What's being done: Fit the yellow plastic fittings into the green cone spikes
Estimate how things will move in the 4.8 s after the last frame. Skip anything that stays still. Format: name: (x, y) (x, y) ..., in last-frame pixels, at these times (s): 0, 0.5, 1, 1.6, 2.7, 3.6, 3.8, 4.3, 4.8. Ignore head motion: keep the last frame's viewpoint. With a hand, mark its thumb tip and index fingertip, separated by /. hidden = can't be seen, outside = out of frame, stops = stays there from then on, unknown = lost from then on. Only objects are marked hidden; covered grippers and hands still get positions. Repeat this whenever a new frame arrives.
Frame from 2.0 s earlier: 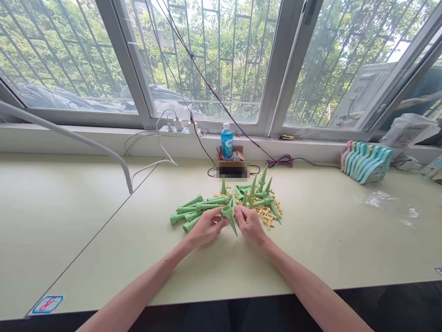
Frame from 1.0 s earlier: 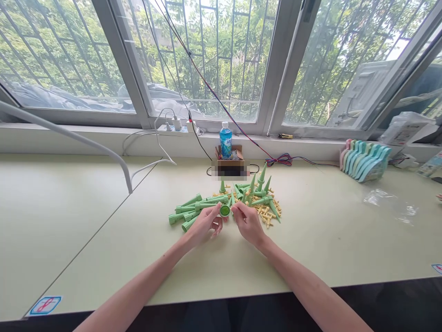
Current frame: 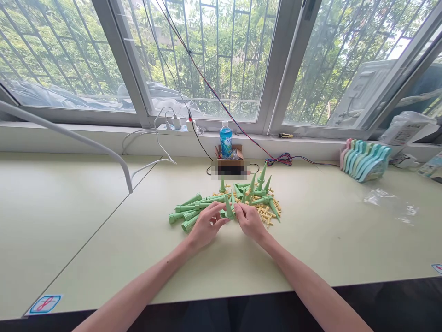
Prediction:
left hand: (229, 218)/(232, 210) (225, 207)/(221, 204) (228, 210)/(220, 223) (232, 216)/(226, 208) (227, 211)/(233, 211) (229, 213)/(229, 208) (224, 205)/(223, 218) (226, 208)/(225, 225) (230, 216)/(220, 226)

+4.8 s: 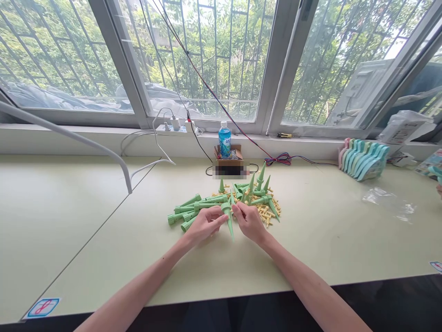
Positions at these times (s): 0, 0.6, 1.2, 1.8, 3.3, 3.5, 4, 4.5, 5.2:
green cone spike: (229, 216) (226, 209) (229, 207) (229, 208) (227, 209) (228, 209) (226, 207) (228, 212) (227, 214)
left hand: (230, 216)/(220, 227) (232, 217)/(225, 216) (223, 206)/(218, 219) (225, 209)/(223, 206) (227, 216)/(230, 198) (228, 216)/(230, 201) (223, 203)/(223, 222) (228, 210)/(224, 226) (228, 213)/(223, 225)

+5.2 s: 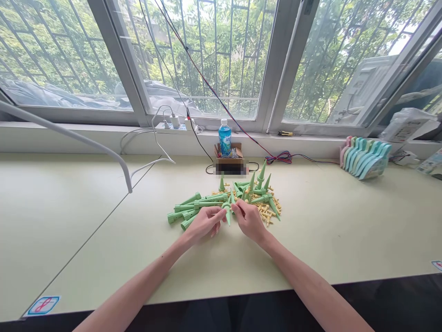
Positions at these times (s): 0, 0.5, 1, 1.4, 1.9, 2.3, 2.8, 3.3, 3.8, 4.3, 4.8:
left hand: (228, 212)/(223, 224) (229, 218)/(223, 221) (231, 219)/(226, 211) (230, 215)/(228, 208) (222, 201)/(225, 218) (226, 208)/(229, 216) (232, 217)/(232, 208) (230, 217)/(231, 208) (227, 209)/(224, 204) (229, 212)/(223, 222) (232, 217)/(226, 211)

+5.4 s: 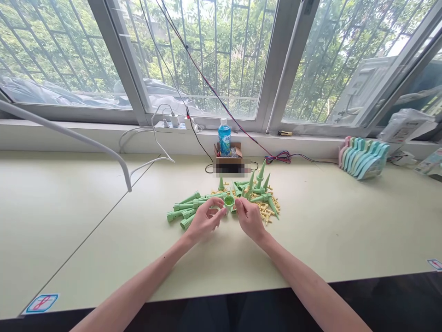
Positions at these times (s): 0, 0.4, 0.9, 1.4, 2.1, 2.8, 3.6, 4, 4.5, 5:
green cone spike: (229, 202) (226, 209) (227, 210) (227, 209) (225, 212) (226, 216) (229, 204) (225, 205) (224, 211) (225, 214)
yellow plastic fitting: (235, 201) (231, 205) (231, 206) (231, 206) (230, 206) (230, 207) (235, 200) (231, 207) (230, 209) (229, 210)
left hand: (228, 209)/(225, 207) (225, 204)/(227, 223) (230, 215)/(227, 218) (230, 217)/(231, 213) (225, 205)/(223, 226) (230, 217)/(220, 224) (226, 206)/(223, 224) (219, 199)/(231, 227) (222, 201)/(230, 229) (225, 206)/(229, 224)
right hand: (237, 199)/(239, 213) (233, 204)/(232, 215) (233, 205)/(241, 217) (232, 203)/(237, 218) (231, 205)/(234, 216) (231, 206)/(238, 217) (237, 200)/(240, 213) (233, 205)/(232, 214) (232, 208)/(231, 217) (232, 209)/(235, 223)

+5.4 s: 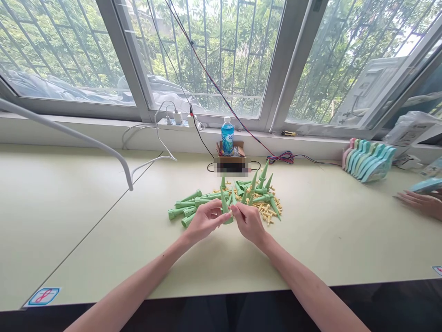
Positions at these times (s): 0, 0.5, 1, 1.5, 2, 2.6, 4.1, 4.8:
left hand: (231, 214)/(226, 218) (226, 205)/(225, 206) (230, 206)/(226, 221) (232, 215)/(223, 217) (232, 212)/(229, 204) (232, 211)/(227, 198) (230, 211)/(227, 200) (230, 206)/(231, 202)
right hand: (233, 206)/(241, 220) (237, 201)/(240, 214) (234, 203)/(233, 211) (235, 204)/(242, 217) (235, 200)/(238, 216) (231, 203)/(235, 216) (229, 207)/(232, 219) (236, 200)/(238, 205)

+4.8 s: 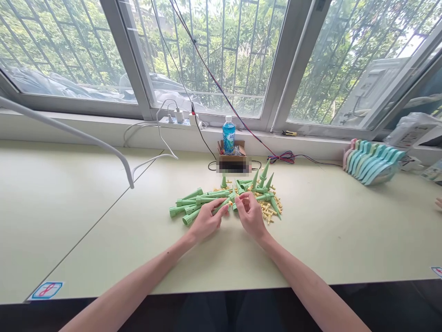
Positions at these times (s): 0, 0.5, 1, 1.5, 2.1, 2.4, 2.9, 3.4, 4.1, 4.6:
left hand: (231, 205)/(232, 201) (231, 205)/(232, 212) (227, 201)/(228, 215) (230, 204)/(227, 218) (229, 205)/(225, 219) (229, 204)/(225, 219) (229, 204)/(225, 219) (224, 199)/(229, 212) (231, 204)/(233, 209) (231, 205)/(233, 209)

